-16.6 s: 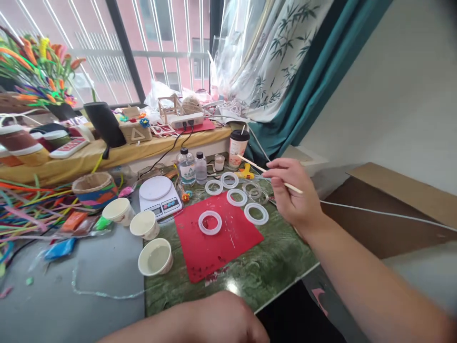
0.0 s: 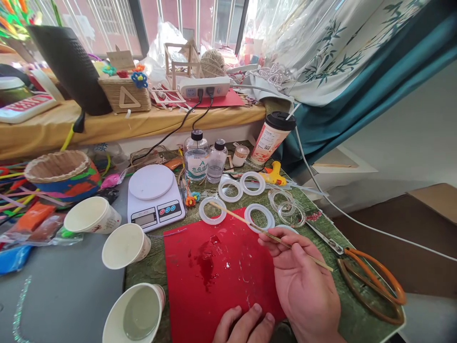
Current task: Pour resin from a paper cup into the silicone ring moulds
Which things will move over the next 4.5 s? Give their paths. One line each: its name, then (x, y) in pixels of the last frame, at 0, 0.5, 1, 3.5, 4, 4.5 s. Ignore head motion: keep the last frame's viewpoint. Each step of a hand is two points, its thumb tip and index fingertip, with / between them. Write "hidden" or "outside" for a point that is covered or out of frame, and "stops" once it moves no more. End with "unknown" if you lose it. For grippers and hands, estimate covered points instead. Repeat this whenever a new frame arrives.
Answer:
wooden stirring stick: (271, 236) (279, 235) (338, 245) (276, 240) (270, 240) (276, 244)
right hand: (288, 238)/(282, 241) (304, 238)/(291, 241) (301, 245)/(283, 237) (295, 205)/(287, 238) (299, 205)/(289, 230) (304, 215)/(279, 223)

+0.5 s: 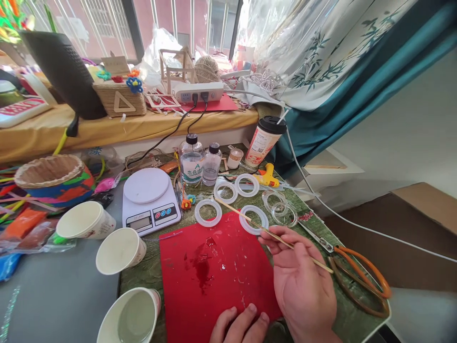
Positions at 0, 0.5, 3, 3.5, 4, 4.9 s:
wooden stirring stick: (273, 235) (327, 244) (269, 240) (264, 241) (269, 245) (266, 240)
right hand: (296, 238)/(284, 241) (293, 245)/(277, 237) (284, 207)/(279, 238) (290, 206)/(283, 231) (295, 216)/(272, 224) (279, 221)/(264, 220)

